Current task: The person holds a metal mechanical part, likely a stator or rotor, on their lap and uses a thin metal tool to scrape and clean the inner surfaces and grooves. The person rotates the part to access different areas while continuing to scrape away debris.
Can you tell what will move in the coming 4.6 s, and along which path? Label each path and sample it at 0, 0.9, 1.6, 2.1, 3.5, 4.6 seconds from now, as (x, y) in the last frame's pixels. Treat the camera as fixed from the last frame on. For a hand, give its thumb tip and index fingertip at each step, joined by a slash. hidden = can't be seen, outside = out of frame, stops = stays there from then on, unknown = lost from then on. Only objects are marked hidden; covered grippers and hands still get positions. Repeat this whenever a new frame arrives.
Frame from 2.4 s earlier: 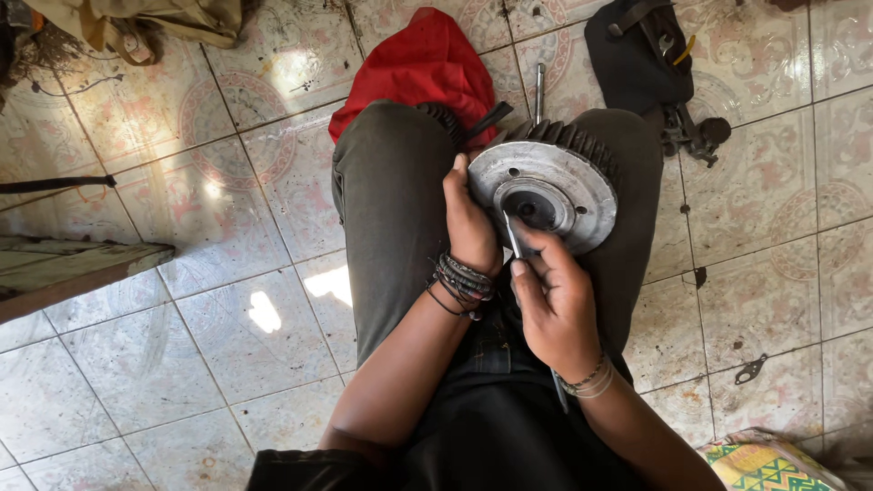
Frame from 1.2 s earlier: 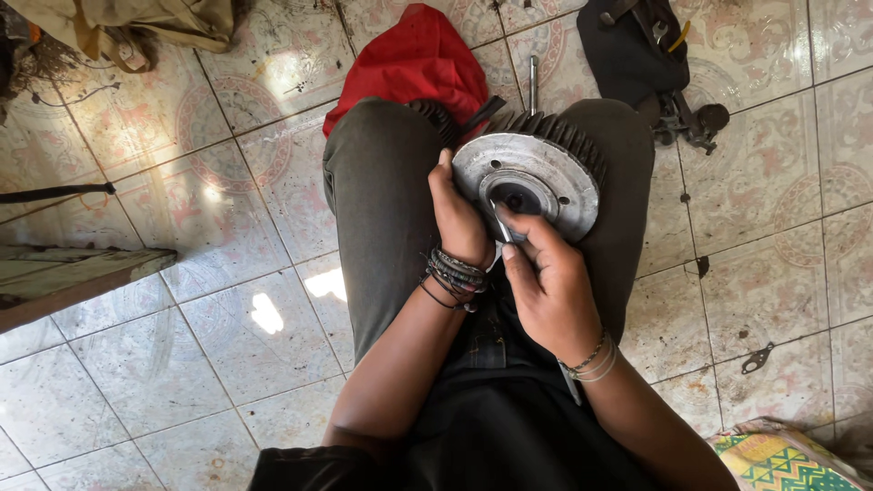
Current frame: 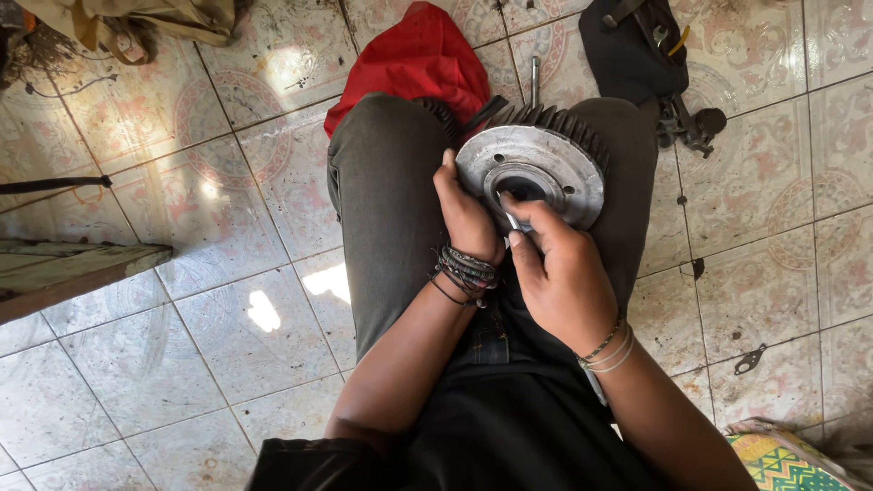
round finned metal rotor: (532, 173) (537, 175) (535, 172) (535, 178) (538, 185) (515, 226)
thin metal scraping rod: (514, 224) (514, 228) (519, 236) (514, 231) (592, 273) (587, 200)
left hand: (436, 166)/(455, 160) (432, 166)/(448, 158) (442, 158)/(465, 156) (437, 167)/(460, 164) (457, 160)/(488, 137) (451, 224)/(477, 184)
right hand: (514, 225)/(499, 201) (518, 234)/(502, 206) (528, 241)/(502, 209) (520, 237)/(501, 206) (600, 291)/(589, 240) (594, 171)/(598, 126)

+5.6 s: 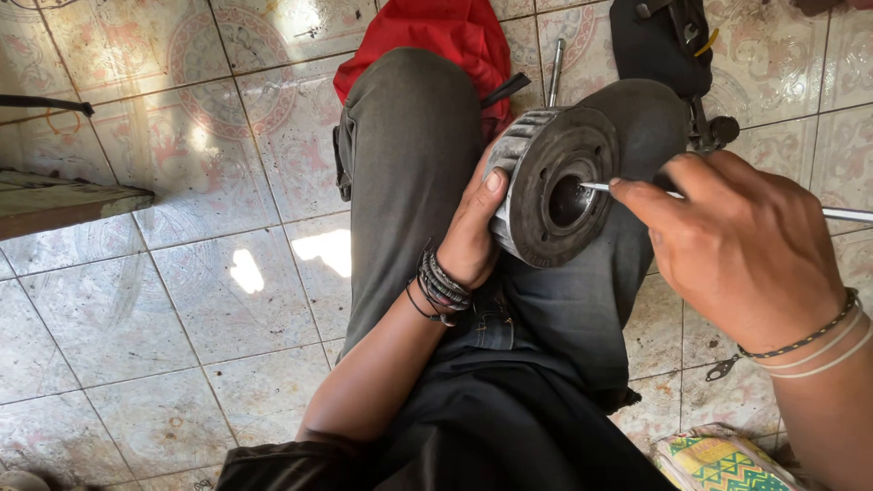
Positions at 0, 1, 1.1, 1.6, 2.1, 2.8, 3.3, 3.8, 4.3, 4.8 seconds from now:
thin metal scraping rod: (668, 195) (658, 194) (655, 189) (652, 190) (653, 192) (669, 209) (657, 218) (654, 220) (655, 221) (667, 222)
left hand: (499, 176)/(521, 126) (496, 168)/(521, 126) (492, 167)/(525, 126) (493, 166)/(525, 123) (496, 169)/(522, 127) (511, 198)/(523, 128) (515, 206)/(524, 128) (512, 202)/(521, 129) (514, 209)/(520, 128) (517, 214)/(524, 130)
right hand: (680, 201)/(621, 188) (668, 204)/(622, 192) (656, 193)/(620, 184) (658, 197)/(616, 188) (651, 199)/(621, 193) (667, 216)/(629, 207) (647, 226)/(624, 216) (645, 222)/(619, 217) (647, 227)/(619, 214) (663, 226)/(625, 214)

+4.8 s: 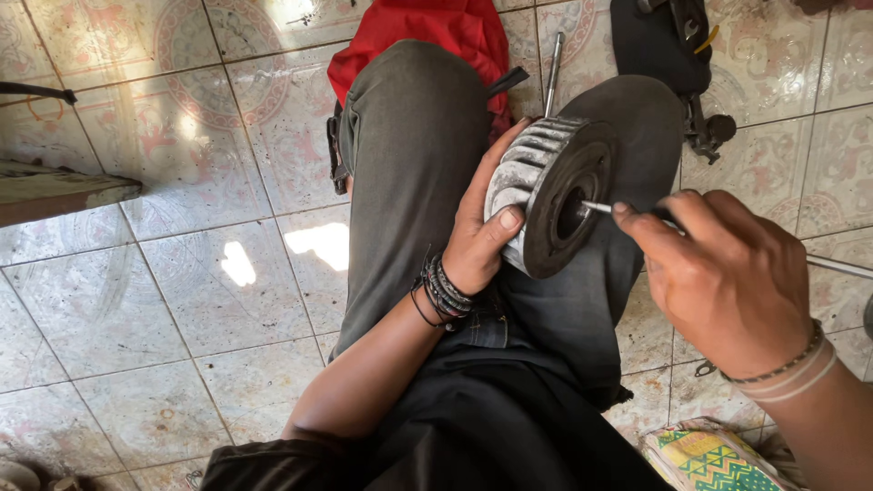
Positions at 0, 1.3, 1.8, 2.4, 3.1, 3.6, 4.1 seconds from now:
thin metal scraping rod: (666, 224) (674, 243) (650, 241) (794, 216) (823, 172) (819, 193) (824, 176)
left hand: (515, 215)/(523, 127) (529, 251)/(530, 144) (520, 221)/(538, 145) (508, 167)/(548, 128) (518, 170)/(545, 134) stops
right hand: (661, 228)/(623, 215) (664, 255)/(631, 232) (670, 250)/(656, 233) (662, 234)/(646, 255) (662, 220)/(641, 234) (660, 234)/(647, 253) (663, 225)/(655, 248)

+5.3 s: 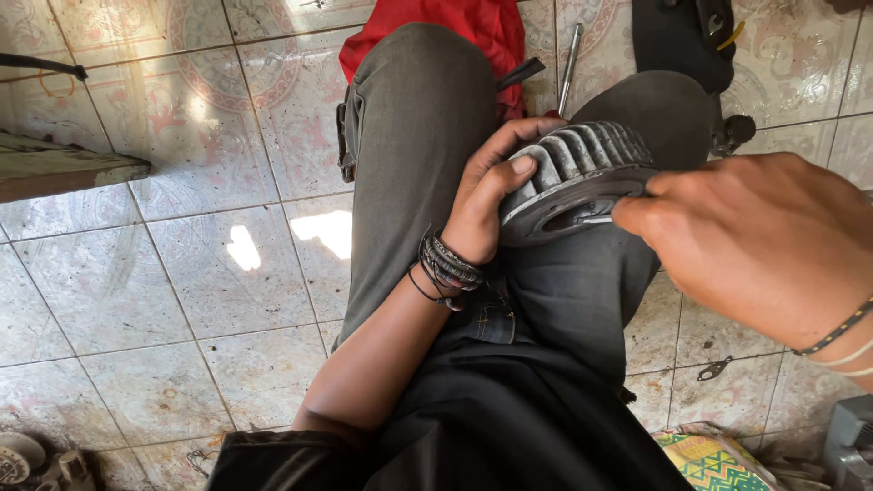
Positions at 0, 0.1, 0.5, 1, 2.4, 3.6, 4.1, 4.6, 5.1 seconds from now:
thin metal scraping rod: (597, 220) (588, 220) (586, 221) (801, 225) (842, 233) (830, 228) (818, 227) (854, 215) (823, 248)
right hand: (707, 231)/(655, 235) (674, 231)/(646, 238) (659, 229)/(621, 222) (643, 236)/(617, 241) (665, 236)/(648, 254) (642, 234)/(599, 220) (646, 243)/(619, 241) (676, 242)/(622, 236) (635, 247)/(592, 227)

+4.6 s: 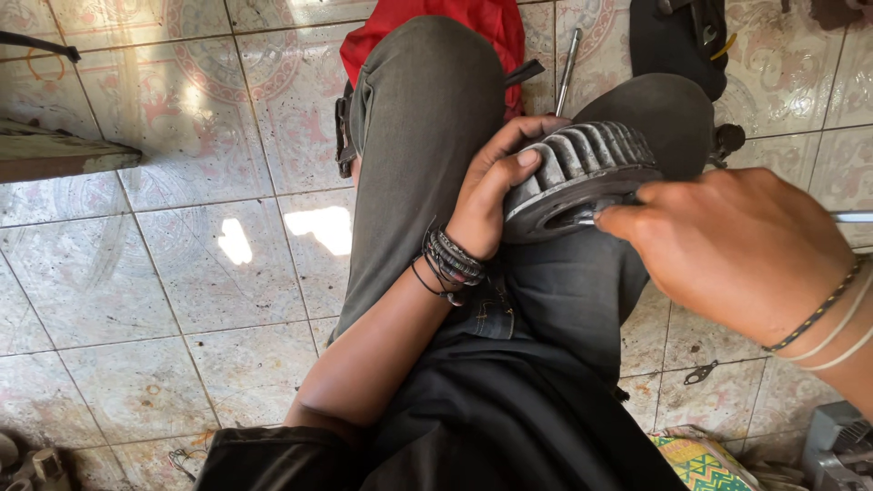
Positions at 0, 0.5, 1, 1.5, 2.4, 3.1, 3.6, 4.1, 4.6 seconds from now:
round finned metal rotor: (580, 181) (575, 180) (569, 179) (566, 169) (565, 168) (563, 168) (564, 168) (557, 166) (556, 167)
thin metal scraping rod: (848, 217) (818, 249) (791, 227) (801, 184) (791, 215) (766, 256) (733, 296) (714, 297) (704, 306)
left hand: (530, 158)/(564, 129) (523, 160)/(557, 128) (510, 155)/(556, 126) (509, 113)/(543, 103) (502, 119)/(540, 111) (495, 123)/(530, 115) (495, 122)/(533, 114) (487, 123)/(524, 112) (486, 123)/(523, 112)
right hand: (675, 241)/(622, 234) (635, 245)/(592, 225) (626, 234)/(602, 237) (657, 222)/(640, 236) (626, 228)/(609, 224) (610, 233)/(568, 209) (598, 245)/(552, 206) (591, 237)/(544, 200) (585, 240)/(546, 198)

